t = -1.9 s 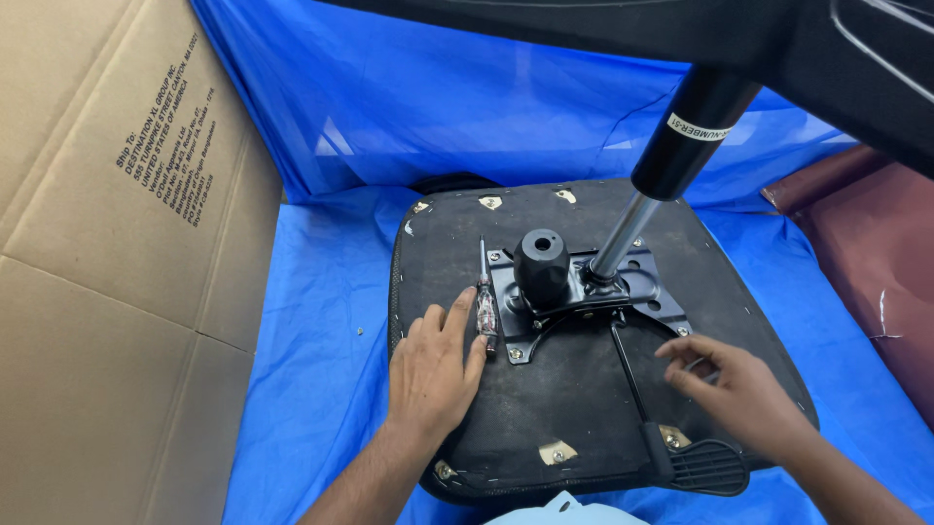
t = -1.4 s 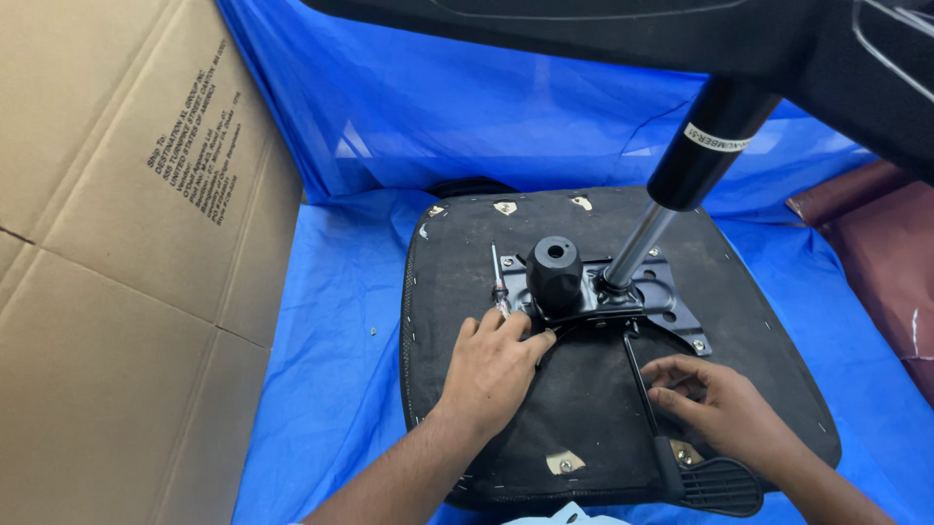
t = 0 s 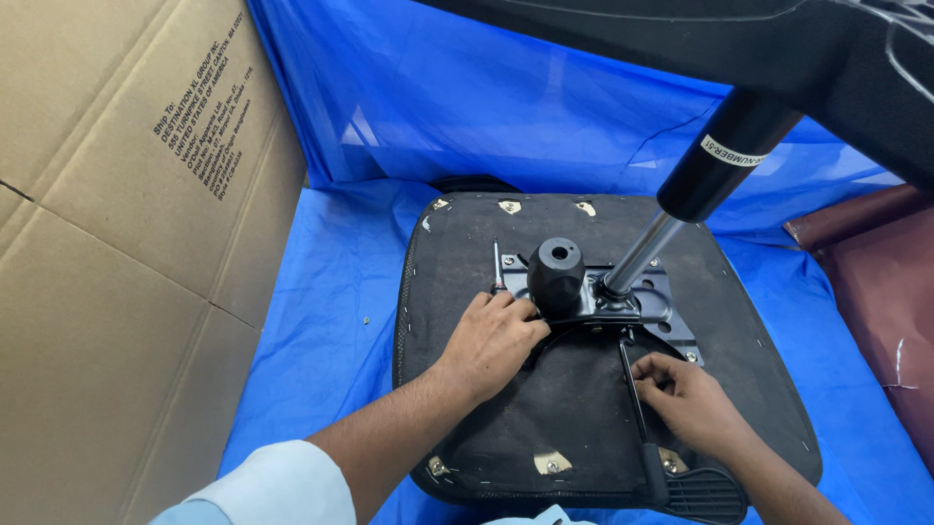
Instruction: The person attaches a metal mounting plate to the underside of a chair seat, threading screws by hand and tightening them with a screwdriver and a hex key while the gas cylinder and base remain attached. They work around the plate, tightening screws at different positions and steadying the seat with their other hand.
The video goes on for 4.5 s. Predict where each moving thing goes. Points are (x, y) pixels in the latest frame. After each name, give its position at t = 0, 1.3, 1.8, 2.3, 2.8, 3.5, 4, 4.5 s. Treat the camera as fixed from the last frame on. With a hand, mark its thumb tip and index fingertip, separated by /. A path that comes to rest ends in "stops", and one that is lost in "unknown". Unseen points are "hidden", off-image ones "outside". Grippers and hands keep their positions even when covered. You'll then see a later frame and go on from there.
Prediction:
small metal screw: hidden hidden hidden hidden (478, 248) (491, 237) (495, 225) (492, 212)
left hand: (525, 334)/(535, 334) (534, 340)/(539, 341) (531, 344)/(550, 330) (532, 340)/(538, 340) (473, 250)/(473, 247) (482, 241)/(487, 237) (487, 228)/(494, 226) (484, 210)/(489, 207)

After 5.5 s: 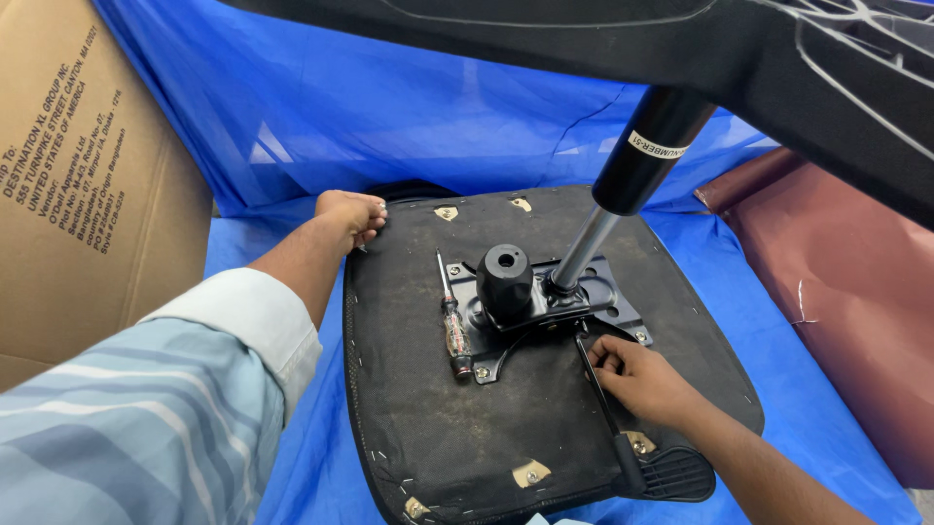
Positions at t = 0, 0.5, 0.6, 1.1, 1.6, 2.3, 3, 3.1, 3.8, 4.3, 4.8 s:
small metal screw: (384, 209) (490, 203) (487, 208) (459, 263) (459, 274) (461, 277) (441, 251) (435, 248) (444, 223) (477, 226) hidden
left hand: (377, 208)/(384, 206) (482, 205)/(486, 211) (481, 208)/(484, 213) (450, 266)/(452, 265) (452, 275)/(455, 273) (450, 278)/(455, 273) (437, 262)/(441, 259) (436, 252)/(439, 251) (434, 270)/(422, 248) (447, 329)/(436, 307) (441, 328)/(432, 309)
right hand: (597, 376)/(595, 372) (598, 290)/(596, 307) (568, 288)/(566, 308) (588, 213)/(653, 234) (594, 167)/(635, 150) (628, 201)/(700, 185) (441, 253)/(444, 235) (433, 251)/(434, 240) (451, 227)/(450, 220) (482, 229)/(478, 222) (511, 225)/(516, 224)

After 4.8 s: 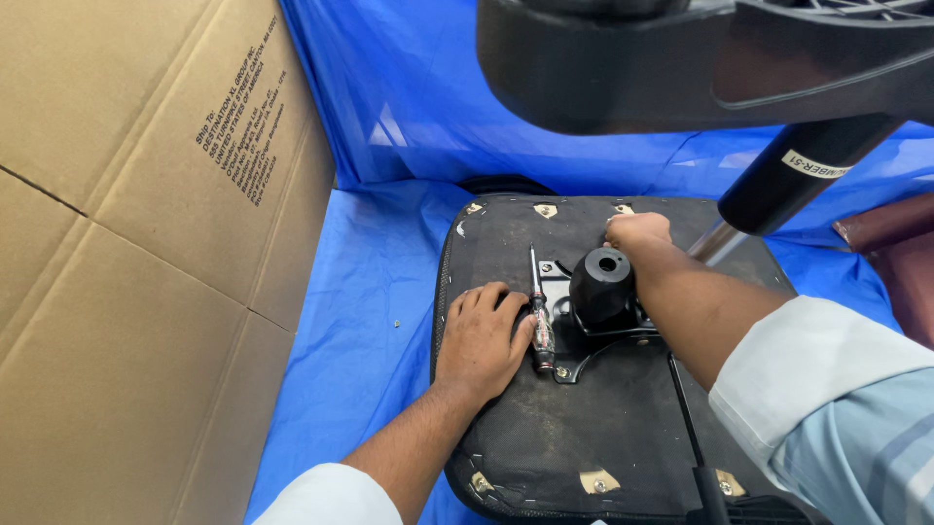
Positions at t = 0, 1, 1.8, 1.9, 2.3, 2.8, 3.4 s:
left hand: (533, 317)/(525, 297) (527, 313)/(519, 293) (529, 308)/(521, 291) (524, 291)/(518, 272) (515, 284)/(504, 244) (533, 280)/(526, 248) (544, 309)/(531, 264)
right hand: (608, 232)/(613, 231) (624, 215)/(630, 212) (623, 214)/(630, 210) (623, 213)/(629, 208) (619, 214)/(625, 208) (618, 220)/(637, 201) (607, 209)/(634, 194)

